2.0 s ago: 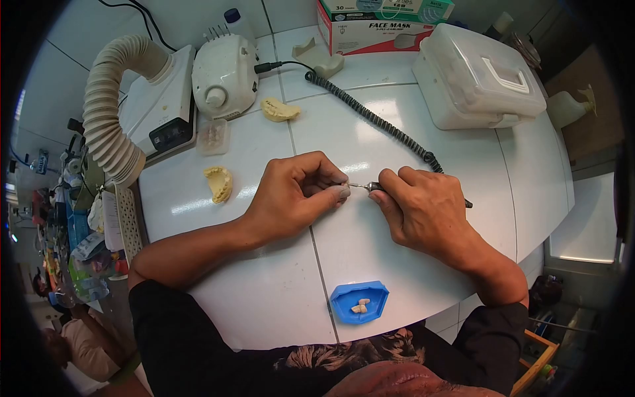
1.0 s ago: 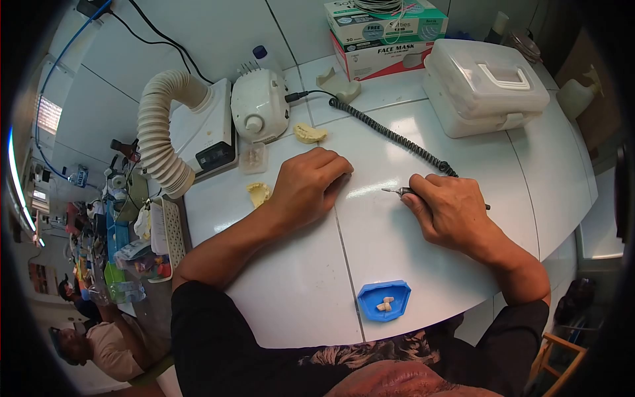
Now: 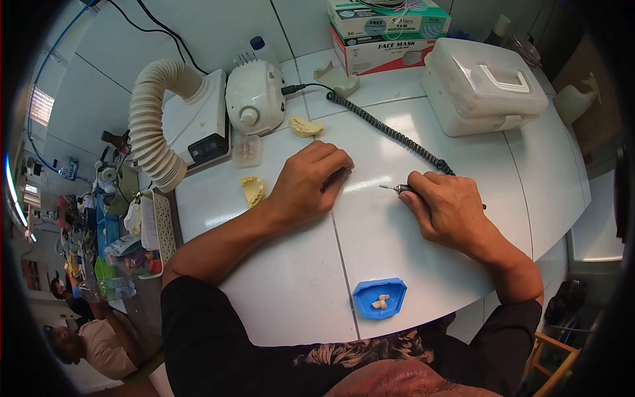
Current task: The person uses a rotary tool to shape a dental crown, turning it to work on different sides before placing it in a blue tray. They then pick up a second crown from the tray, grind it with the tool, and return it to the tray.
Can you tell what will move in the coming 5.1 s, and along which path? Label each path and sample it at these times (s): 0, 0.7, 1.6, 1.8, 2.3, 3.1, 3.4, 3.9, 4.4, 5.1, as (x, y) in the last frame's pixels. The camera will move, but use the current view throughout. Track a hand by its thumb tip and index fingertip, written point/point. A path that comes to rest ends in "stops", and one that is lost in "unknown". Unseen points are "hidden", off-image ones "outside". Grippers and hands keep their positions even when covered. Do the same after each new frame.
small ivory dental crown: hidden (353, 172) (360, 186) (364, 191) (363, 192) (366, 194) (366, 195) (361, 186) (365, 189) (364, 191)
left hand: (340, 176)/(348, 167) (355, 185)/(357, 170) (363, 198)/(363, 182) (363, 203)/(364, 186) (358, 202)/(365, 189) (359, 206)/(367, 190) (360, 207)/(366, 191) (362, 200)/(364, 186) stops
right hand: (405, 195)/(419, 193) (405, 196)/(419, 194) (406, 195)/(418, 193) (406, 196)/(419, 193) (401, 201)/(417, 198) (393, 207)/(412, 203) stops

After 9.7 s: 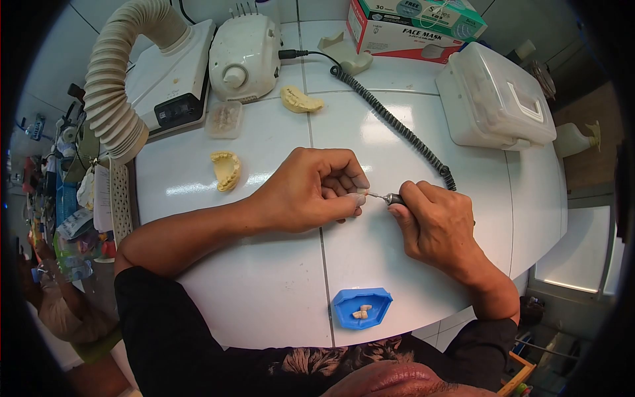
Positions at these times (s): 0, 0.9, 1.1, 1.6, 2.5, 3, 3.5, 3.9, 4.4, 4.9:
corded rotary tool handpiece: (395, 199) (396, 198) (395, 198) (394, 200) (396, 199) (396, 198) (400, 197) (402, 197) (411, 196) (400, 198)

